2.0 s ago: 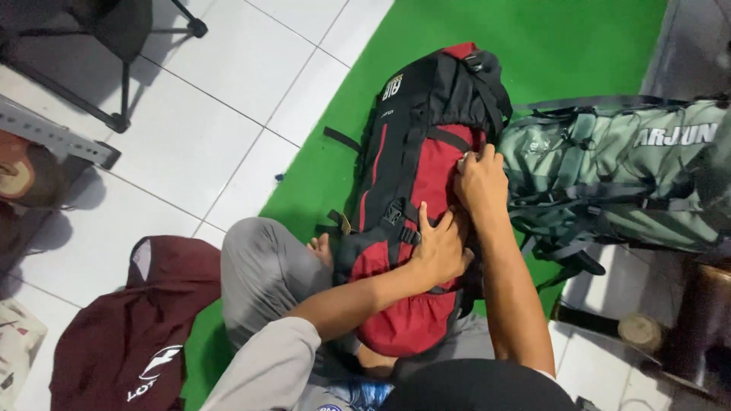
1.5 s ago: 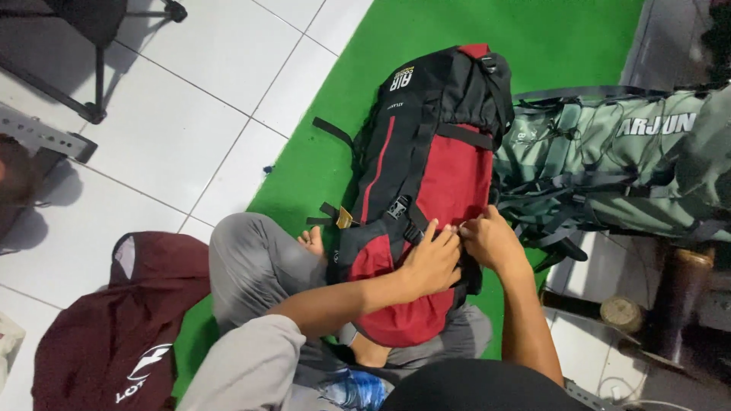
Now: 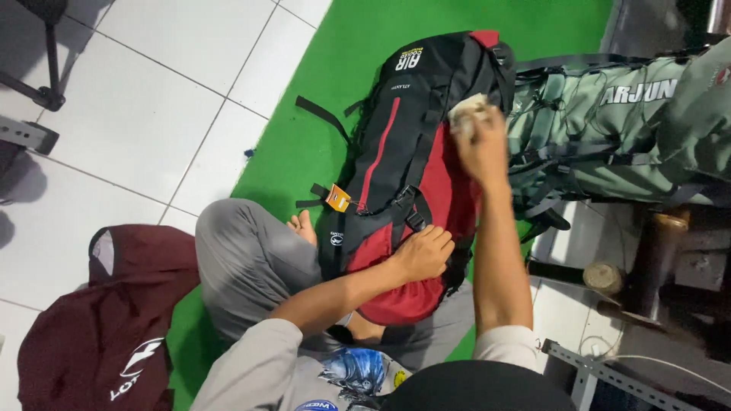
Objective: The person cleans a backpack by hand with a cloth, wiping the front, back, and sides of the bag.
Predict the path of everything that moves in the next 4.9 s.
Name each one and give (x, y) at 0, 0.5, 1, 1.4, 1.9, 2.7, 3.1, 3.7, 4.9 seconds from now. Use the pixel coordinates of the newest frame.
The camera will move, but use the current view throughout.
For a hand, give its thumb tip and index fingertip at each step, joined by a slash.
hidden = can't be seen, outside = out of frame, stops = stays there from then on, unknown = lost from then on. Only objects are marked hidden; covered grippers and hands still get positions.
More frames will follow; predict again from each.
cream cleaning cloth: (468, 114) (450, 160) (446, 193) (447, 148) (429, 212) (439, 140) (426, 193) (434, 159) (445, 173)
left hand: (447, 251)/(446, 246) (441, 249)/(440, 243) (440, 250)/(439, 245) (439, 252)/(442, 246) (437, 249)/(440, 247) (435, 247)/(438, 239) (435, 244)/(435, 239) (433, 240)/(438, 235) (440, 240)/(445, 236)
right hand: (459, 131)/(470, 111) (438, 181)/(436, 159) (452, 199)/(451, 188) (432, 154)/(445, 130) (431, 223)/(425, 208) (441, 157)/(437, 147) (442, 208)/(440, 194) (427, 179)/(418, 159) (462, 185)/(458, 172)

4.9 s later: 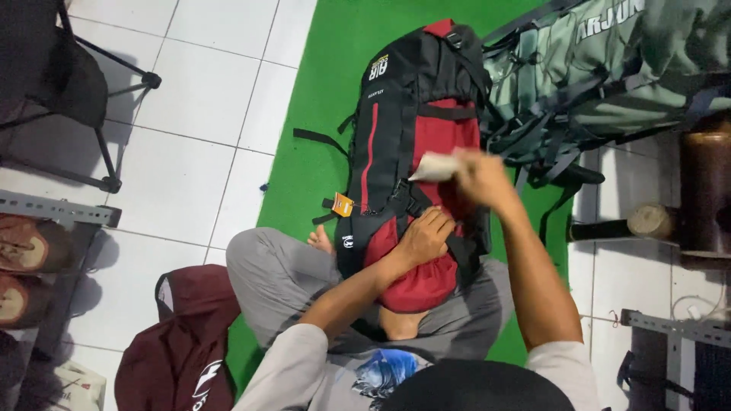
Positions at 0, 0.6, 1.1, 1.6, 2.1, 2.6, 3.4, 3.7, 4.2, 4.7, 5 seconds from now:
red and black backpack: (413, 167) (419, 171) (435, 177) (452, 175) (437, 176) (431, 167) (434, 164) (435, 165) (431, 163) stops
cream cleaning cloth: (439, 168) (441, 171) (533, 226) (453, 229) (468, 214) (465, 221) (459, 170) (467, 220) (473, 202) (474, 184) (469, 128)
left hand: (447, 232)/(452, 227) (443, 233)/(449, 229) (467, 194)/(466, 195) (446, 209)/(452, 191) (442, 193)/(442, 185) (436, 203)/(438, 183) (443, 216)/(447, 209) (442, 228)/(451, 206) (444, 225)/(448, 212) stops
right hand: (458, 173)/(451, 162) (438, 195)/(423, 183) (530, 245)/(547, 226) (442, 243)/(440, 231) (459, 232)/(453, 219) (478, 239)/(475, 225) (458, 197)/(461, 197) (456, 207)/(460, 213) (466, 198)/(476, 198) (475, 167)/(478, 169) (478, 107)/(483, 117)

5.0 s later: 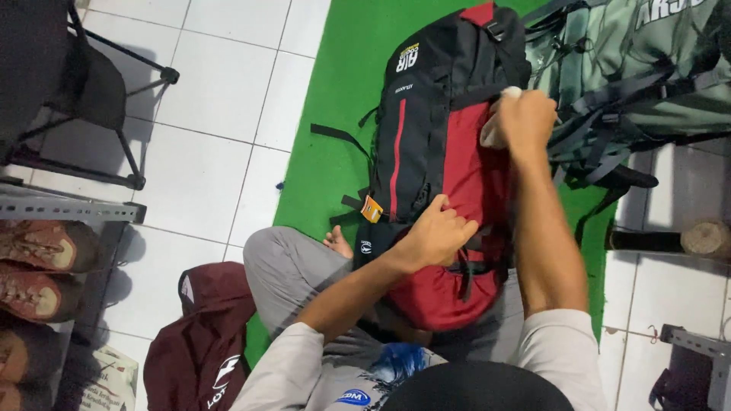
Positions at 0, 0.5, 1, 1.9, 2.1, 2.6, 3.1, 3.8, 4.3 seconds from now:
red and black backpack: (445, 167) (458, 174) (454, 178) (459, 177) (459, 176) (454, 170) (448, 171) (449, 182) (460, 169)
cream cleaning cloth: (498, 121) (464, 177) (513, 249) (593, 212) (566, 101) (499, 175) (554, 115) (548, 213) (505, 223)
left hand: (457, 234)/(464, 231) (455, 232)/(474, 223) (455, 200)/(481, 191) (455, 225)/(453, 212) (456, 230)/(456, 219) (463, 223)/(455, 219) (451, 227)/(443, 220) (459, 215)/(454, 219) (476, 194)/(484, 190)
right hand: (511, 97)/(516, 109) (471, 204)/(458, 195) (524, 253)/(524, 231) (587, 211)/(573, 213) (549, 144)/(552, 112) (494, 203)/(496, 193) (538, 150)/(541, 129) (544, 232)/(544, 223) (483, 235)/(491, 221)

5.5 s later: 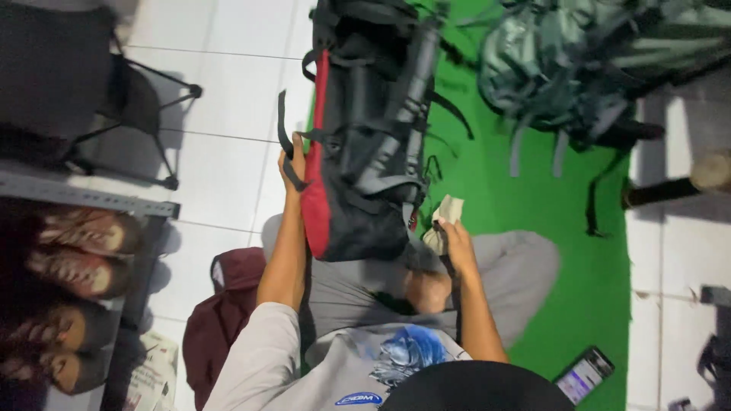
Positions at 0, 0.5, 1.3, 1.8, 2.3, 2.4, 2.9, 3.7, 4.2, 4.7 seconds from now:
red and black backpack: (368, 126) (338, 134) (384, 204) (386, 203) (380, 198) (379, 197) (374, 192) (378, 188) (381, 185) (381, 196)
cream cleaning cloth: (443, 223) (416, 202) (559, 220) (398, 176) (391, 219) (389, 213) (378, 186) (405, 145) (413, 200) (425, 194)
left hand: (303, 136)/(306, 145) (281, 188)/(287, 194) (414, 133)/(366, 101) (358, 134)/(339, 124) (353, 178)/(324, 141) (349, 184)/(314, 153) (343, 194)/(315, 177) (352, 197)/(326, 180) (348, 198)/(318, 178) (429, 172)/(433, 134)
right hand: (441, 220)/(439, 226) (394, 211)/(402, 215) (526, 229)/(541, 220) (394, 199)/(396, 194) (397, 262)/(392, 240) (394, 244)/(392, 228) (380, 199)/(385, 191) (402, 158)/(402, 144) (425, 206)/(428, 214) (413, 212)/(429, 208)

